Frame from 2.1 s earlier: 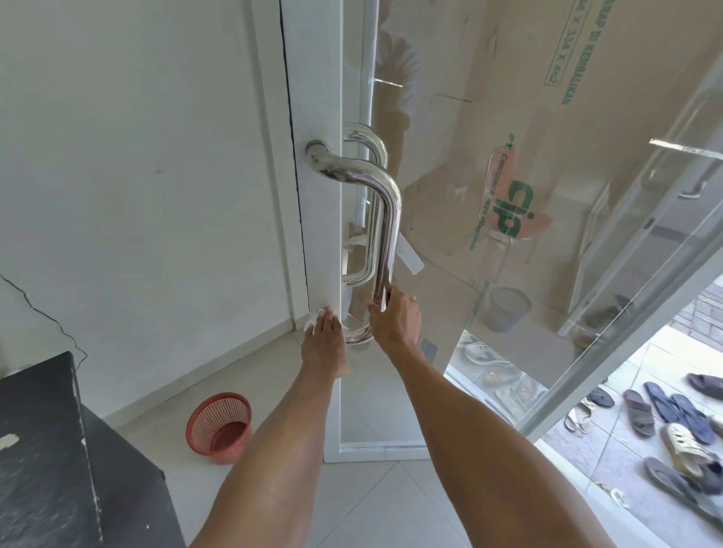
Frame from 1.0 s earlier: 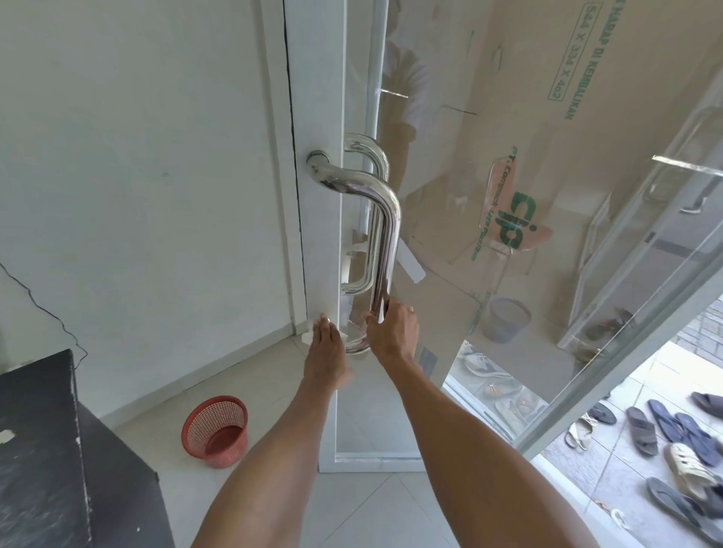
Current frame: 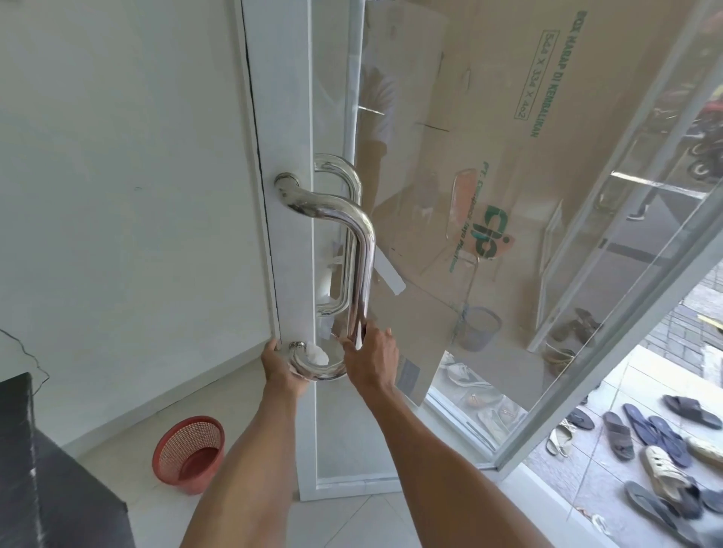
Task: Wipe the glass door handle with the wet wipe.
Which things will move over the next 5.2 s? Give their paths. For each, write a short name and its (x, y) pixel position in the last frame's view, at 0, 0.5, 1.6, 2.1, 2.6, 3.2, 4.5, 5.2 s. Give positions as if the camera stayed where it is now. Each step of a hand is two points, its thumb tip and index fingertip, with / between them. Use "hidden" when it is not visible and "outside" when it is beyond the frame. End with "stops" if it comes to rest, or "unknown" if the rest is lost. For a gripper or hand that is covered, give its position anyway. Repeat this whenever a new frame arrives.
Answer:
white wet wipe: (316, 355) (330, 360) (318, 360) (352, 365) (349, 362) (343, 364) (357, 343) (361, 342)
left hand: (279, 338)/(301, 330) (308, 340)/(340, 354) (344, 407)/(338, 350) (335, 381)/(348, 353) (339, 380)/(343, 358) (304, 392)/(315, 373) (309, 392)/(315, 348) (309, 395)/(317, 356)
right hand: (343, 336)/(358, 325) (339, 334)/(353, 324) (341, 334)/(355, 329) (352, 394)/(346, 402) (352, 373)/(344, 382) (346, 363)/(341, 373) (349, 349)/(357, 358) (352, 348)/(361, 356)

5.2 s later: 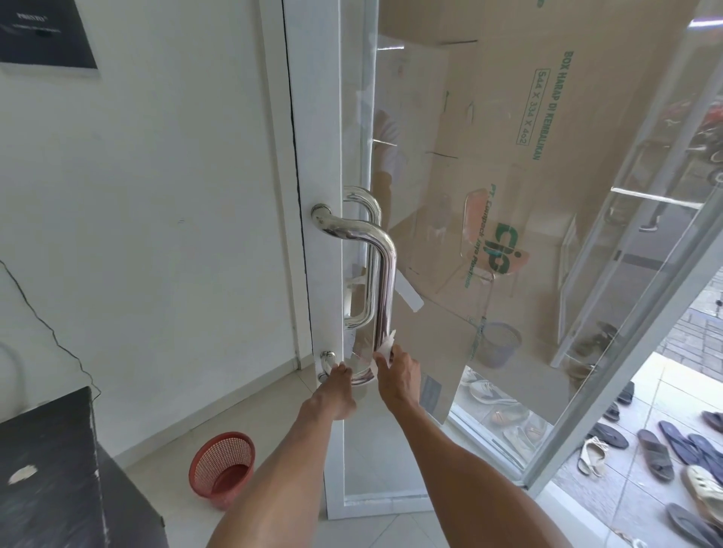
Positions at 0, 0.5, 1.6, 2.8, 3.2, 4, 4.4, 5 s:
white wet wipe: (385, 347) (383, 345) (385, 305) (389, 259) (389, 262) (353, 229) (346, 220) (339, 226)
left hand: (341, 396)/(346, 361) (343, 396)/(343, 379) (331, 351)/(338, 317) (315, 310)/(321, 284) (314, 291)/(319, 255) (308, 262)/(314, 214) (308, 260)/(315, 211) (310, 252)/(318, 209)
right hand: (377, 352)/(386, 360) (376, 344)/(386, 351) (374, 301)/(386, 305) (376, 255)/(390, 268) (374, 258)/(389, 271) (337, 234)/(352, 211) (364, 231)/(356, 219) (331, 232)/(333, 221)

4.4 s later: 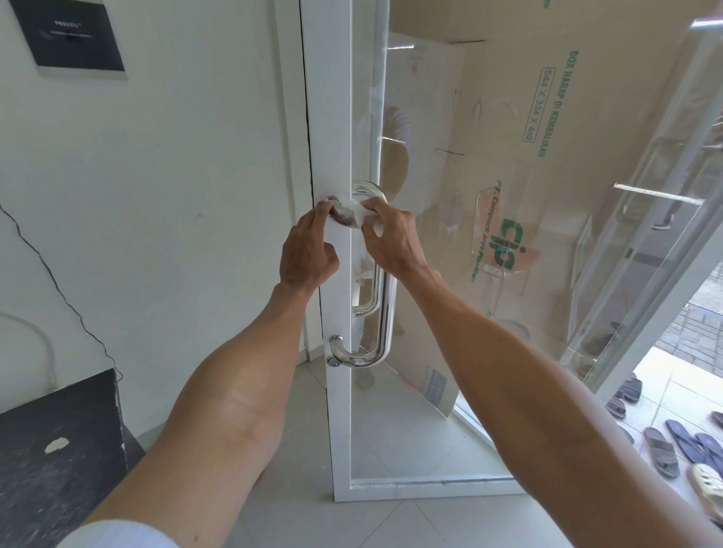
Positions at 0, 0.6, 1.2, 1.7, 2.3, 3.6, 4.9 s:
white wet wipe: (355, 211) (348, 217) (346, 219) (368, 220) (391, 272) (389, 307) (390, 331)
left hand: (320, 248)/(327, 203) (322, 241)/(329, 202) (332, 232)/(334, 205) (336, 230)/(336, 205) (340, 230)/(336, 204) (345, 237)/(335, 205) (334, 255)/(330, 218)
right hand: (372, 222)/(364, 211) (341, 222)/(343, 213) (341, 222)/(342, 203) (367, 233)/(375, 211) (377, 274)/(389, 281) (375, 304)/(386, 312) (377, 334)/(387, 338)

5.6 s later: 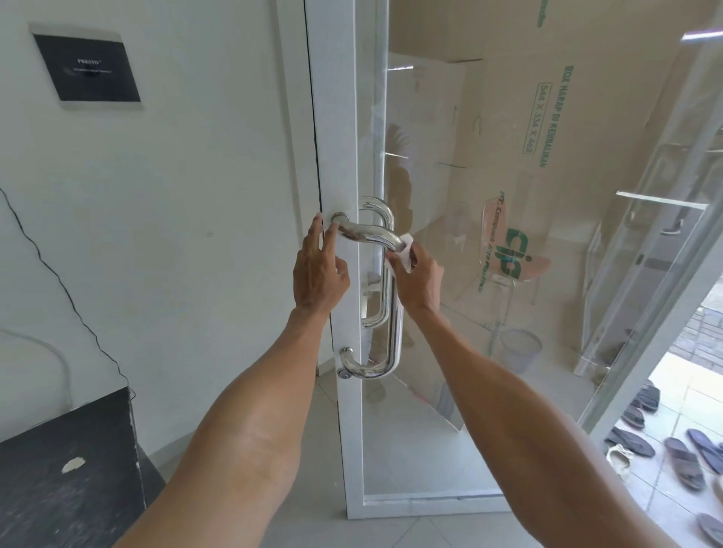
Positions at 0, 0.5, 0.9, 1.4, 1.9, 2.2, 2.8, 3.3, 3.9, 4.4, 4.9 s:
white wet wipe: (404, 251) (381, 233) (359, 223) (340, 220) (342, 216) (362, 229) (340, 220) (403, 237) (402, 282) (381, 291) (380, 344)
left hand: (331, 263)/(333, 227) (327, 263)/(327, 229) (327, 255)/(328, 220) (365, 246)/(373, 226) (335, 242)/(345, 225) (340, 245)/(354, 212) (349, 266)/(347, 219) (408, 294)/(423, 250) (400, 327)/(413, 291) (370, 311)/(374, 305) (350, 317)/(353, 299)
right hand: (389, 252)/(405, 267) (361, 245)/(381, 222) (375, 232)/(375, 222) (365, 231)/(381, 201) (374, 251)/(385, 230) (382, 239)/(386, 231) (402, 223)/(392, 242) (432, 216)/(418, 229) (411, 273)/(399, 268) (396, 305)/(399, 305) (415, 274)/(418, 232)

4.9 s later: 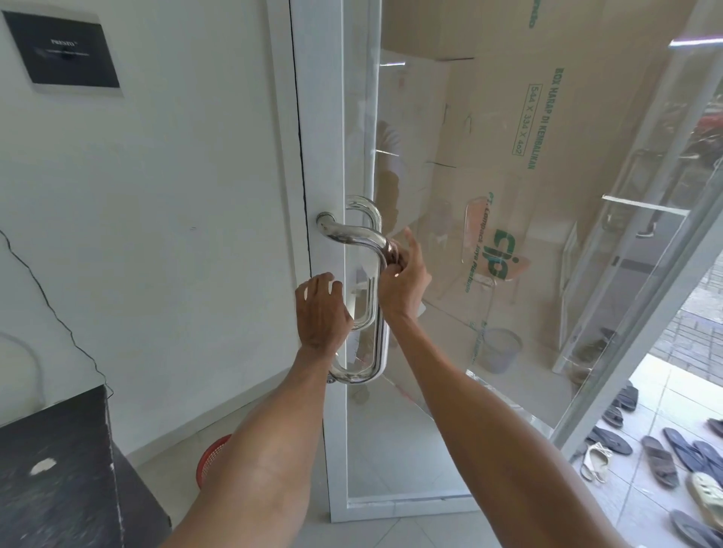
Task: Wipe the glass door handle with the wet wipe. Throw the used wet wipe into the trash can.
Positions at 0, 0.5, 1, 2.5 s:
white wet wipe: (364, 345) (363, 395) (236, 337) (218, 437)
left hand: (334, 317)/(337, 299) (309, 323)/(306, 311) (208, 344)/(209, 320) (214, 445)/(215, 445)
right hand: (401, 274)/(404, 232) (379, 368)/(382, 372) (248, 315)/(243, 317) (218, 439)/(218, 436)

